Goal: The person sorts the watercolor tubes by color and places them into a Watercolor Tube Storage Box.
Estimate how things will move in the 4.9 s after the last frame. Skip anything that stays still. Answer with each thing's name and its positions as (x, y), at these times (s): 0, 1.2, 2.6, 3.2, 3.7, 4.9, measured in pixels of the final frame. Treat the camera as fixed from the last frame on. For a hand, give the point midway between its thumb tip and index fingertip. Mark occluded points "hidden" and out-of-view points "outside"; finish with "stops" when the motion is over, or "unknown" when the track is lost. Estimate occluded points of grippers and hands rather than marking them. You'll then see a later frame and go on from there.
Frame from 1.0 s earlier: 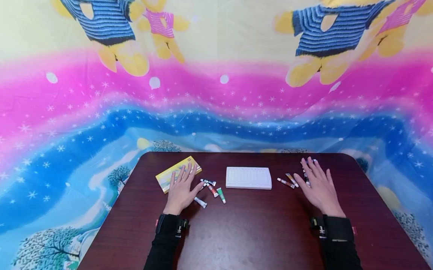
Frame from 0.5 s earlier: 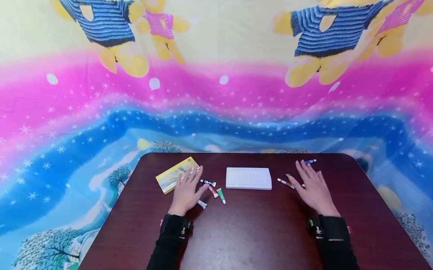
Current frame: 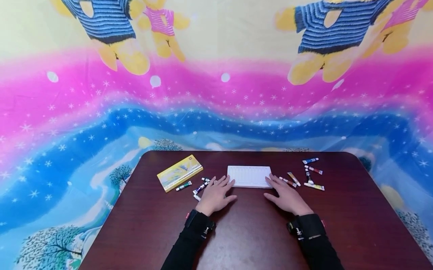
white plastic slotted tray: (249, 176) (251, 195) (251, 208) stops
white paint tube: (201, 201) (201, 201) (203, 201) (205, 189) (215, 182) (229, 203)
left hand: (236, 188) (235, 207) (207, 204) (209, 186) (217, 183) (233, 202)
right hand: (267, 187) (270, 207) (272, 221) stops

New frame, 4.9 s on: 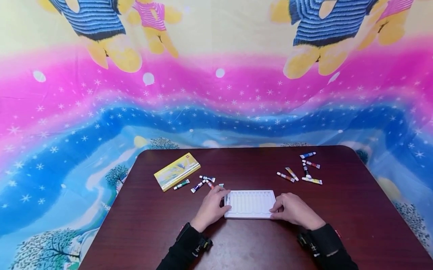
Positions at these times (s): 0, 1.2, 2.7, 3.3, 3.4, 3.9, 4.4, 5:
yellow paint tube: (313, 180) (313, 180) (313, 180) (313, 180) (309, 180) (299, 183) (297, 186) (297, 174)
right hand: (271, 216) (271, 217) (271, 217) (310, 182) (312, 185) (303, 182) (300, 187) (296, 171)

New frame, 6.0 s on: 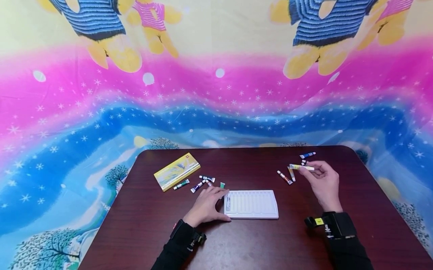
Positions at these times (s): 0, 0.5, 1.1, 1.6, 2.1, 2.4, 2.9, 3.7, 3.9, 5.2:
yellow paint tube: (302, 167) (312, 163) (298, 171) (240, 194) (230, 202) stops
right hand: (305, 165) (311, 162) (299, 162) (239, 187) (229, 196) (230, 196) (231, 200) (232, 204) (232, 205) (242, 198)

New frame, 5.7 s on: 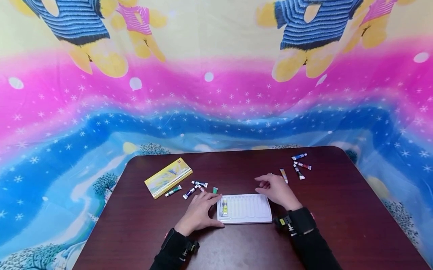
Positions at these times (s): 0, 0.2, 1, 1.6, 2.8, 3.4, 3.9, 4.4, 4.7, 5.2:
ochre paint tube: (283, 175) (283, 175) (283, 175) (285, 176) (279, 167) (255, 177) (248, 178) (248, 178) (247, 177) (243, 178)
right hand: (257, 186) (268, 180) (286, 180) (286, 181) (285, 164) (257, 167) (246, 174) (243, 176) (245, 171) (239, 176)

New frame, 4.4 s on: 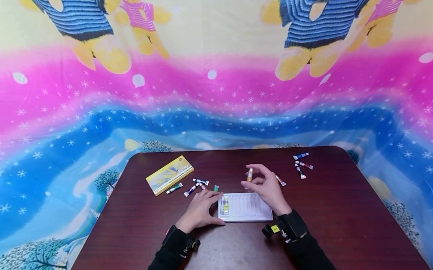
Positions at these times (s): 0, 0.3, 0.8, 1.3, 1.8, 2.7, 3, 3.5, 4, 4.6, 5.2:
ochre paint tube: (250, 177) (249, 175) (244, 176) (236, 191) (229, 202) (230, 204) stops
left hand: (225, 208) (225, 208) (225, 208) (225, 208) (225, 209) (225, 209) (225, 208) (225, 208) (225, 209) (225, 208) (210, 194)
right hand: (245, 175) (247, 170) (241, 175) (232, 191) (227, 204) (229, 203) (232, 208) (232, 207) (230, 208) (254, 208) (257, 206)

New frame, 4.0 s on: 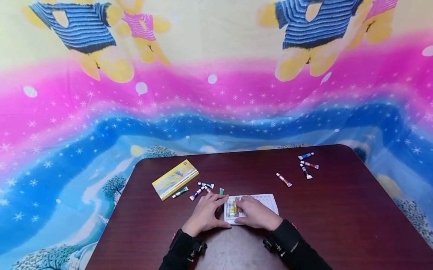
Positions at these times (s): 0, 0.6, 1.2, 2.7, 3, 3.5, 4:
red paint tube: hidden hidden (212, 195) (215, 200) (227, 198) (237, 203) (239, 205)
left hand: (230, 211) (230, 211) (215, 197) (218, 198) (230, 193) (241, 199) (244, 204)
right hand: (236, 210) (259, 210) stops

